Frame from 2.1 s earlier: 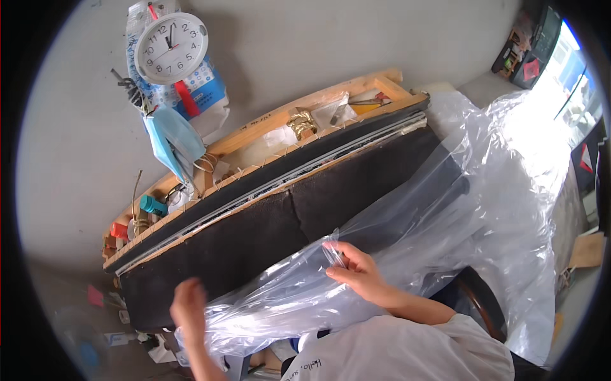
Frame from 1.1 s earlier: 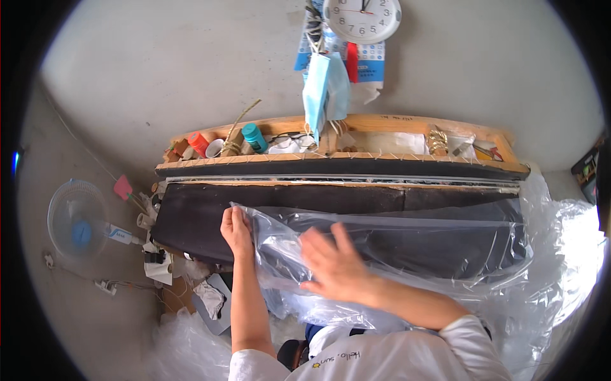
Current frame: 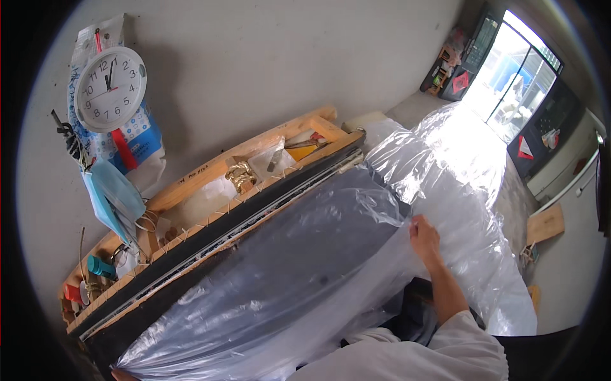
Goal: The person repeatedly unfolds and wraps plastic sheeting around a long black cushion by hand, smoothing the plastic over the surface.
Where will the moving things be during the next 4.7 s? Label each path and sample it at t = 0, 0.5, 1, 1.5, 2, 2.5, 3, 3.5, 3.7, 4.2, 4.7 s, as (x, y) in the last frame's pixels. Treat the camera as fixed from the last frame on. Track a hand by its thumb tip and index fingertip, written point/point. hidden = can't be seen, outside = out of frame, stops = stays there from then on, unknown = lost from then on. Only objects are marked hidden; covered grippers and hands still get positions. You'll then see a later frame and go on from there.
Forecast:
clear plastic sheeting: (368, 252) (362, 254) (354, 263) (250, 296) (284, 261) (356, 270) (408, 250) (348, 259) (344, 273) (393, 237) (428, 262)
right hand: (413, 225)/(415, 224) (347, 201)/(355, 181) (337, 186)/(337, 184) (364, 150)/(368, 150) (371, 147)/(375, 143) (340, 209)/(340, 211) (326, 317)/(310, 288) (296, 355)/(281, 349) (387, 256)/(374, 248) (354, 300)/(353, 285) (525, 187)/(522, 172)

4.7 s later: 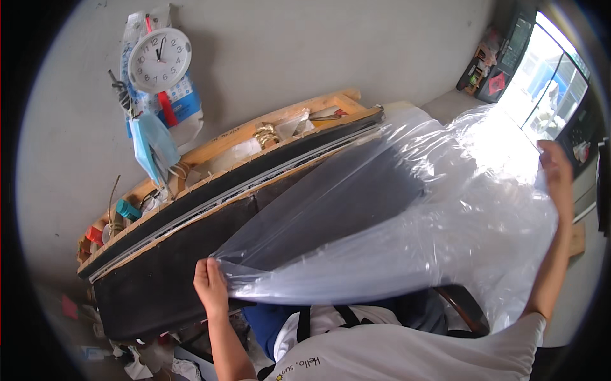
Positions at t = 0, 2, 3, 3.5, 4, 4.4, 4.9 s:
clear plastic sheeting: (420, 224) (341, 240) (377, 242) (362, 241) (352, 248) (258, 265) (255, 246)
left hand: (208, 261)/(215, 269) (122, 337)/(121, 335) unknown
right hand: (541, 171)/(537, 153) (487, 171)/(484, 161) (379, 171)/(382, 159) (346, 181)/(351, 164) (337, 162)/(339, 157) (397, 131)/(398, 131) (409, 117)/(409, 121)

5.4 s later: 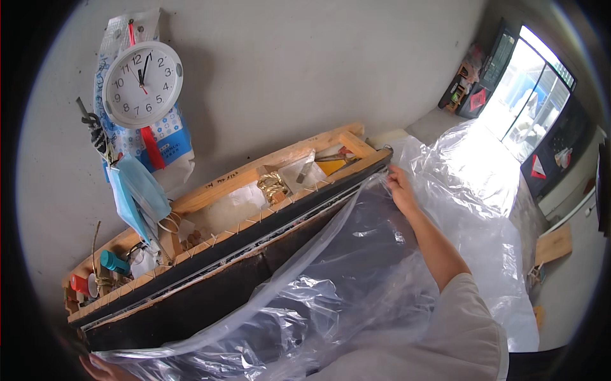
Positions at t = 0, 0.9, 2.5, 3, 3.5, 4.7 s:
clear plastic sheeting: (377, 267) (413, 277) (387, 275) (379, 282) (357, 292) (367, 272)
right hand: (388, 180)/(390, 168) (399, 227)/(403, 211) (405, 266)/(408, 258) (363, 235)/(365, 214) (381, 174)/(374, 174) (387, 198)/(390, 186)

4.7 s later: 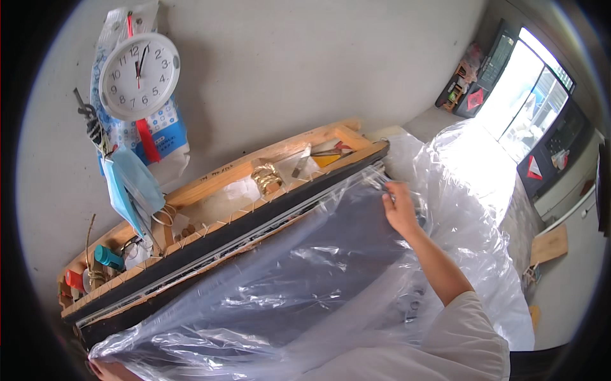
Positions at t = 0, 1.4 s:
clear plastic sheeting: (363, 267) (401, 258)
left hand: (90, 349)/(87, 344) (135, 368)/(135, 355)
right hand: (386, 194)/(389, 182) (396, 292)/(396, 292)

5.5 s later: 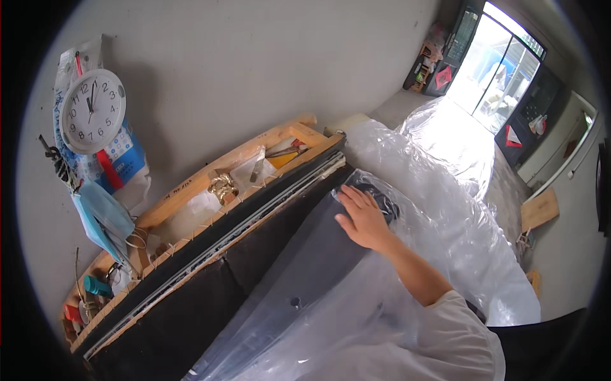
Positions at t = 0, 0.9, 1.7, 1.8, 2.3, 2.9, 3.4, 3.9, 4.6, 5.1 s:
clear plastic sheeting: (382, 267) (309, 304) (230, 304) (248, 292) (350, 268) (389, 263) (389, 293) (390, 296) (345, 269) (258, 314)
right hand: (343, 218)/(347, 198) (362, 161)/(363, 157) (363, 135)/(360, 142) (351, 136)/(345, 144) (348, 172)/(346, 162) (288, 316)/(291, 315) (376, 313)/(369, 312) (452, 212)/(448, 196) (364, 205)/(370, 191) (323, 200)/(319, 186)

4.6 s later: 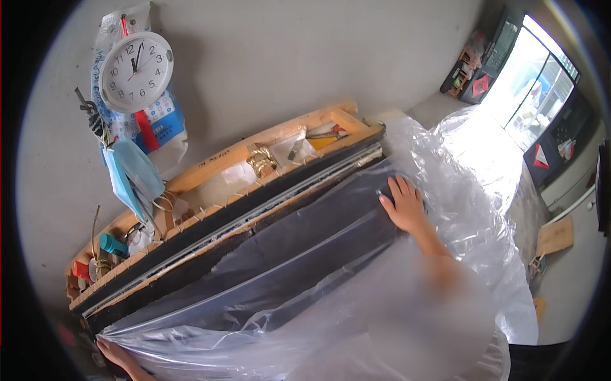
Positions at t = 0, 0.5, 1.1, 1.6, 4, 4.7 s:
clear plastic sheeting: (363, 257) (273, 290) (278, 296) (306, 284) (357, 274) (219, 311)
left hand: (101, 340)/(101, 337) (112, 332)/(117, 336) stops
right hand: (388, 197)/(395, 184) (351, 185)/(348, 172) (221, 358)/(227, 351) (215, 344)/(215, 335) (370, 156)/(371, 151) (412, 132)/(413, 128)

